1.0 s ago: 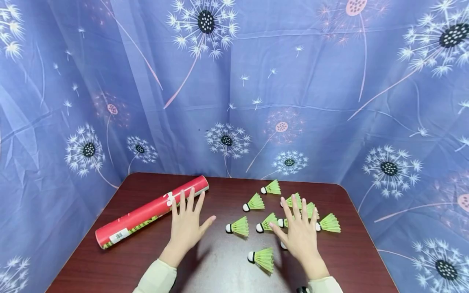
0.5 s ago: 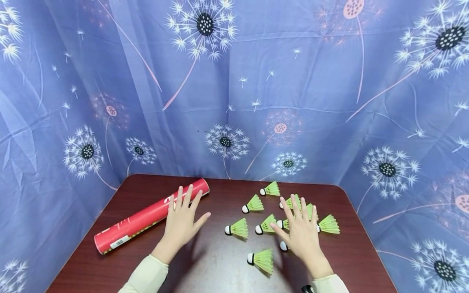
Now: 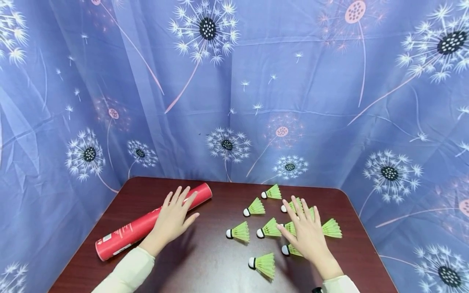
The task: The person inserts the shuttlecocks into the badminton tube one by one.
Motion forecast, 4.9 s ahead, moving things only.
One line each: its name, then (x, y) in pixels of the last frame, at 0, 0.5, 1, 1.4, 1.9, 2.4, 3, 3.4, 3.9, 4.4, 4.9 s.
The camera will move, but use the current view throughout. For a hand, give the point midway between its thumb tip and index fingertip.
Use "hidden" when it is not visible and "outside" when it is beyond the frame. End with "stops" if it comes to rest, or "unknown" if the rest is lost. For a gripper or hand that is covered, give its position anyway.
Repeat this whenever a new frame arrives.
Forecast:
red badminton tube: (154, 221) (154, 221) (153, 219) (154, 219) (154, 220) (152, 222) (152, 223) (153, 226) (153, 231) (154, 235) (154, 237)
left hand: (199, 204) (189, 200) (186, 200) (185, 205) (185, 207) (184, 210) (185, 211) (185, 214) (186, 221) (187, 225) (187, 228)
right hand: (283, 214) (291, 215) (291, 221) (293, 224) (296, 227) (302, 227) (305, 226) (305, 228) stops

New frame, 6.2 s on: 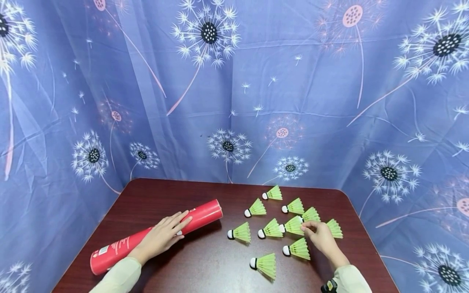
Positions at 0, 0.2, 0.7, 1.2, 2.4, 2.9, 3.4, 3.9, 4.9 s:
red badminton tube: (157, 237) (157, 237) (159, 236) (161, 236) (167, 234) (169, 233) (170, 234) stops
green shuttlecock: (292, 226) (292, 224) (295, 218) (294, 214) (271, 202) (257, 204) (250, 207) (243, 208) (237, 211)
left hand: (189, 228) (189, 229) (191, 228) (192, 229) (198, 229) (200, 228) (201, 229) stops
right hand: (304, 227) (304, 225) (307, 222) (306, 217) (282, 205) (269, 205) (261, 208) (253, 210) (241, 214)

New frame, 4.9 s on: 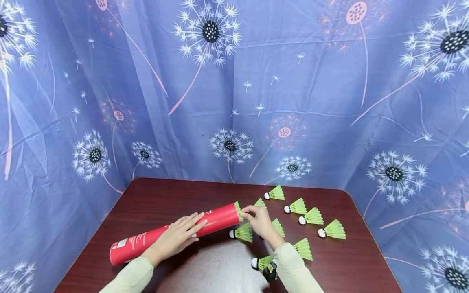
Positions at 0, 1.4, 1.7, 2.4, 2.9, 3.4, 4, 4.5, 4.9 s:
green shuttlecock: (276, 228) (276, 228) (276, 228) (276, 228) (276, 228) (276, 228) (273, 229) (270, 223) (267, 216)
right hand: (242, 214) (238, 219) (239, 218) (265, 212) (283, 219) (283, 227) (282, 228) (281, 221) (279, 215)

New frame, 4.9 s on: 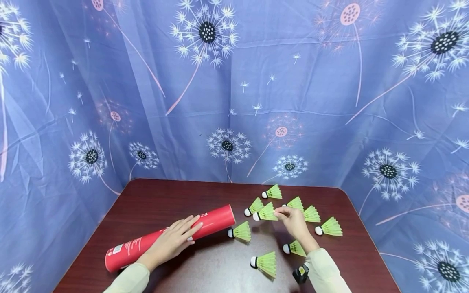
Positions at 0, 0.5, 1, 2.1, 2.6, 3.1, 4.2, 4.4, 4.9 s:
green shuttlecock: (265, 213) (256, 209) (246, 209) (240, 213) (238, 213) hidden hidden hidden hidden
right hand: (276, 213) (268, 210) (256, 210) (244, 214) (241, 217) (238, 219) (252, 221) (249, 227) (249, 230)

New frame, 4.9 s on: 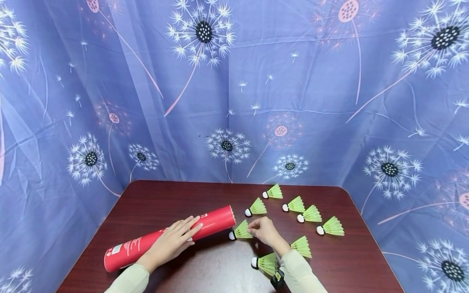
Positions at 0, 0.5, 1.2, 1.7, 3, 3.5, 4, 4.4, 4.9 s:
green shuttlecock: (241, 231) (244, 227) (249, 217) (247, 212) (240, 213) (239, 213) (239, 214) (238, 214) hidden
right hand: (250, 230) (253, 226) (259, 217) (258, 213) (245, 215) stops

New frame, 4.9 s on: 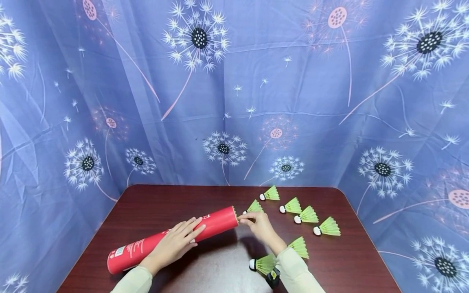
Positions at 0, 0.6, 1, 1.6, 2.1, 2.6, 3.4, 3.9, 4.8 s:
green shuttlecock: (298, 247) (298, 247) (298, 247) (298, 247) (298, 247) (296, 250) (294, 240) (285, 230) (267, 215)
right hand: (242, 220) (260, 217) (282, 217) (309, 233) (307, 241) (307, 246) (305, 240) (295, 229) (279, 214)

